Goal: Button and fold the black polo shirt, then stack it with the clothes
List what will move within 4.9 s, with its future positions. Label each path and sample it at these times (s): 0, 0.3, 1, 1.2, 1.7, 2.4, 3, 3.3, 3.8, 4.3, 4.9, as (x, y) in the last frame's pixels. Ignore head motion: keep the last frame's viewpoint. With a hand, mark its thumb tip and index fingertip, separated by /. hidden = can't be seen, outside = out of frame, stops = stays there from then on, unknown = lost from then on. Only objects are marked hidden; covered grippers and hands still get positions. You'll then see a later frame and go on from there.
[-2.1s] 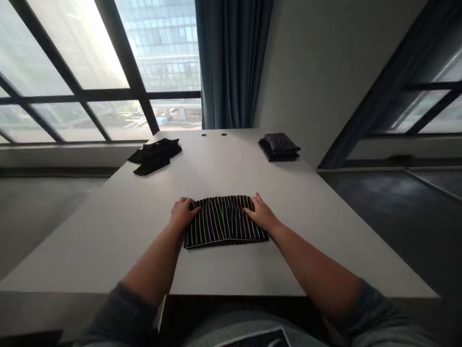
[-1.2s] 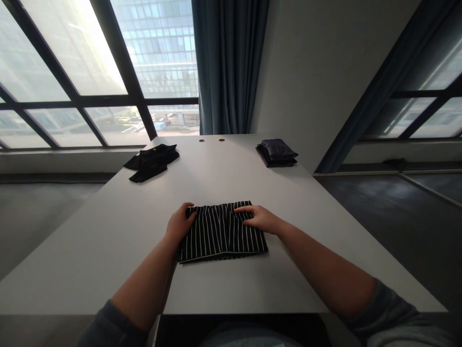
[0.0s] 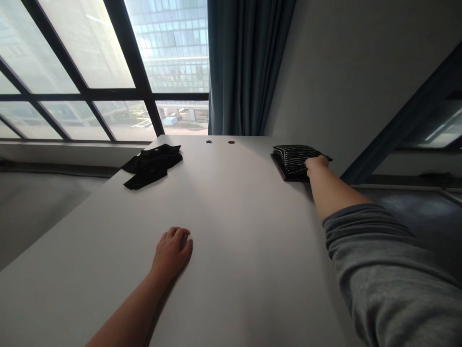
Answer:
folded black and white striped garment: (272, 163) (282, 161) (301, 159) stops
black polo shirt: (152, 165) (152, 165) (152, 165) (152, 165) (152, 165) (151, 164) (169, 184) (183, 202) (185, 212) (189, 248) (185, 279)
left hand: (189, 239)/(189, 235) (188, 239)/(188, 234) (189, 239)/(190, 234) (189, 237)/(189, 232) (145, 197)/(138, 196) (142, 182)/(128, 180) (205, 213)/(212, 202) (219, 247)/(217, 229) (190, 251)/(190, 249) (130, 306)/(127, 315) (127, 324)/(133, 305)

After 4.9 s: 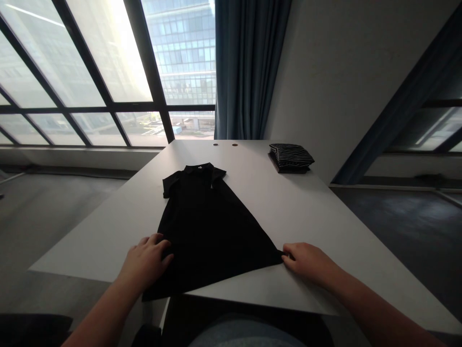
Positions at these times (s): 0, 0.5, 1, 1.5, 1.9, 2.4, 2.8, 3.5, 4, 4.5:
black polo shirt: (207, 224) (215, 213) (215, 213) (215, 213) (223, 210) (230, 220) (232, 226) (232, 219) (232, 214) (231, 213)
left hand: (168, 255)/(169, 247) (195, 193)/(194, 188) (205, 182)/(201, 177) (216, 205)/(218, 198) (199, 235)/(202, 220) (207, 251)/(208, 232) (205, 245)/(208, 232) (227, 182)/(225, 182) stops
right hand: (287, 259)/(286, 262) (221, 204)/(216, 194) (242, 191)/(247, 184) (242, 203)/(238, 191) (250, 224)/(251, 210) (269, 237)/(267, 220) (272, 240)/(271, 226) (233, 179)/(228, 178) (227, 182)/(225, 182) (228, 181)/(226, 181)

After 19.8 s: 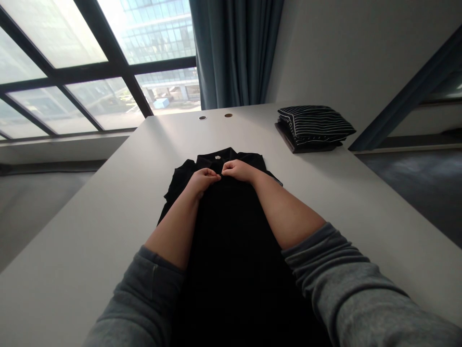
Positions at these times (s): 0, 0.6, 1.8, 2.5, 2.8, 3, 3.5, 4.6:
left hand: (223, 178)/(215, 177) (222, 176)/(213, 175) (223, 172)/(216, 171) (220, 169)/(213, 170) (220, 170)/(213, 171) (219, 174)/(212, 171) (218, 179)/(221, 174) (223, 172)/(224, 169)
right hand: (224, 174)/(224, 176) (221, 171)/(219, 174) (220, 167)/(219, 168) (221, 171)/(221, 172) (220, 174)/(221, 173) (223, 175)/(220, 172) (228, 172)/(221, 172) (231, 171)/(226, 169)

